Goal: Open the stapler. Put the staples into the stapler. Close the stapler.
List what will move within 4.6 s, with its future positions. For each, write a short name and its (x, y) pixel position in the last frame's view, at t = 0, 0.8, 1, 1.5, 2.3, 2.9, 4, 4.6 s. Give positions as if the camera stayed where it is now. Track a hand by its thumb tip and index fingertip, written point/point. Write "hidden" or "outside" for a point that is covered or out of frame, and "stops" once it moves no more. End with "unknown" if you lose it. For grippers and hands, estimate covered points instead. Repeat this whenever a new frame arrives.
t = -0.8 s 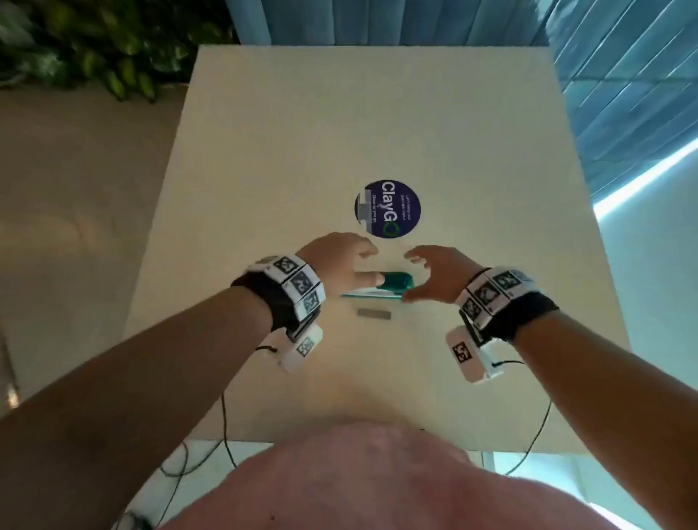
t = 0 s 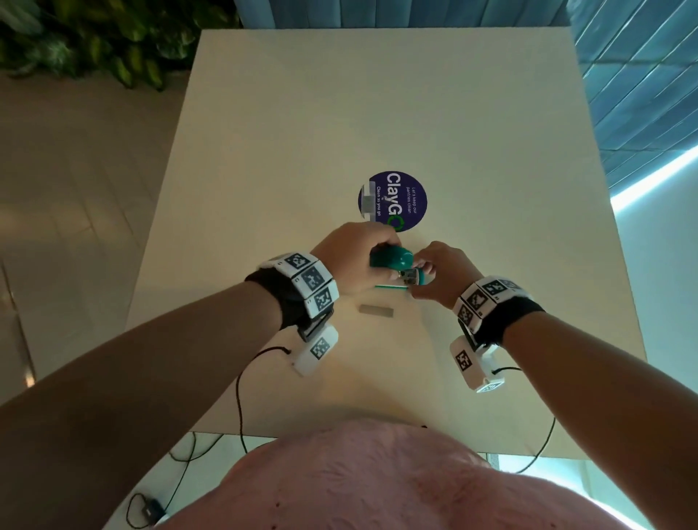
green stapler: (395, 269) (366, 275) (362, 275) (364, 274) (358, 274) (358, 273) (383, 270) (406, 272)
strip of silver staples: (376, 310) (376, 310) (376, 310) (382, 296) (392, 274) (393, 275) hidden hidden
left hand: (393, 277)/(396, 253) (299, 284)/(302, 271) (300, 284)/(303, 269) (300, 285)/(303, 268) (299, 284)/(302, 268) (299, 285)/(303, 269) (351, 261)/(357, 237) (408, 282)/(410, 263)
right hand: (409, 292)/(407, 271) (411, 292)/(409, 270) (392, 293)/(388, 270) (368, 312)/(365, 311) (383, 271)/(377, 272) (384, 272)/(378, 273) (413, 294)/(410, 269) (414, 291)/(411, 269)

